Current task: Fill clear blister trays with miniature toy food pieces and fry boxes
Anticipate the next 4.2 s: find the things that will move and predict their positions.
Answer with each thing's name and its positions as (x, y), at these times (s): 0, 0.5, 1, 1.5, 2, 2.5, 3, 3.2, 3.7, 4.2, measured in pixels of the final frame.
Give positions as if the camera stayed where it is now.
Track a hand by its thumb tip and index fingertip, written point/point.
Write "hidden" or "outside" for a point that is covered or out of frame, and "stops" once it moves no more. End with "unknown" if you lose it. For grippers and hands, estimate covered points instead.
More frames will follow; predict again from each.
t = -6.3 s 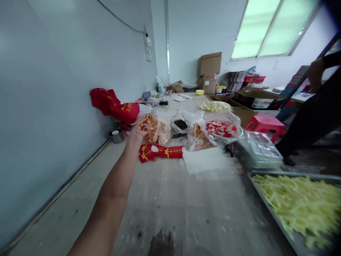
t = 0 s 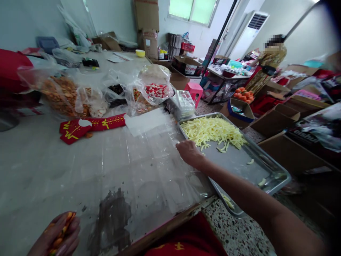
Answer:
handful of small orange toy food pieces: hidden hidden (106, 208) (140, 163) (143, 161) (149, 175) (108, 182) (105, 190) outside outside
small orange toy food piece: hidden (184, 136) (177, 134) (168, 134) stops
right hand: (183, 149)/(180, 151) (185, 137)/(179, 139) (177, 130)/(178, 131) (167, 133)/(169, 133) (155, 141)/(153, 140) (159, 162)/(157, 161) (172, 124)/(172, 122) (177, 129)/(176, 126) (167, 141)/(163, 136) (165, 155)/(168, 154)

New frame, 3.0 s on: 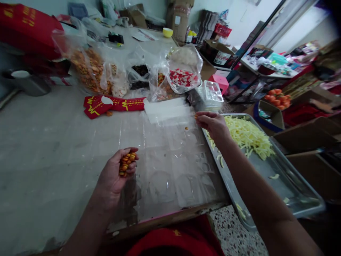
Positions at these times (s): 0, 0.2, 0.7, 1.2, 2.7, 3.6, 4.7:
handful of small orange toy food pieces: (126, 163) (123, 170) (31, 230) outside (112, 143) (147, 136) hidden
left hand: (132, 151)/(137, 149) (130, 158)/(134, 155) (42, 202)/(49, 202) outside (121, 142)/(124, 141) (150, 136)/(154, 130) unknown
right hand: (198, 117)/(198, 114) (202, 123)/(201, 119) (187, 134)/(184, 128) (185, 149)/(187, 148) (146, 118)/(146, 120) (171, 129)/(178, 129) (178, 98)/(178, 98)

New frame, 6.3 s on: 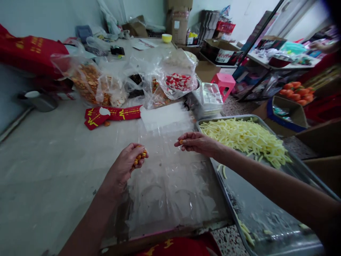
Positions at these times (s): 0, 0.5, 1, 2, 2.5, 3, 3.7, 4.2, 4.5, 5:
handful of small orange toy food pieces: (140, 156) (125, 163) (132, 158) (115, 163) (116, 166) (116, 167) (87, 173) (79, 174) (48, 184) (48, 185)
small orange toy food piece: (181, 142) (167, 134) (165, 137) hidden hidden (166, 136) stops
small orange toy food piece: hidden hidden hidden hidden hidden hidden hidden (89, 155) (92, 147) (89, 150)
left hand: (146, 148)/(144, 149) (128, 154)/(132, 151) (135, 151)/(138, 147) (117, 152)/(120, 149) (116, 157)/(120, 153) (116, 159)/(118, 158) (88, 158)/(88, 162) (77, 158)/(79, 160) (45, 172)/(54, 164) (45, 172)/(47, 174)
right hand: (183, 142)/(180, 140) (168, 135)/(165, 132) (166, 137)/(165, 137) (143, 136)/(143, 135) (137, 140)/(139, 136) (115, 162)/(117, 159) (117, 144)/(124, 139) (88, 156)/(93, 151) (96, 146)/(95, 146) (52, 162)/(60, 159)

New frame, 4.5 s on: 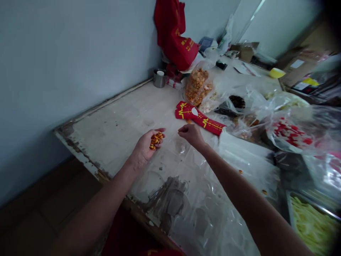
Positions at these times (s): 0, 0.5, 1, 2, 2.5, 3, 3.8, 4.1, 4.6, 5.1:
handful of small orange toy food pieces: (156, 140) (154, 141) (140, 134) (140, 136) (119, 118) (122, 120) (103, 116) (106, 115) (111, 121) (90, 117)
small orange toy food piece: hidden hidden (165, 120) hidden hidden hidden hidden hidden (150, 123) hidden
left hand: (160, 132)/(165, 130) (159, 131)/(158, 134) (144, 126)/(145, 124) (140, 121)/(140, 121) (119, 111)/(124, 107) (122, 114)/(125, 111) (105, 110)/(107, 105) (106, 111)/(109, 105) (113, 112)/(113, 107) (92, 109)/(92, 105)
right hand: (181, 133)/(180, 132) (167, 129)/(167, 128) (164, 121)/(166, 119) (140, 124)/(141, 121) (146, 114)/(147, 114) (130, 109)/(133, 110) (132, 105)/(133, 105) (133, 105)/(135, 106) (110, 115)/(114, 116) (119, 95)/(122, 94)

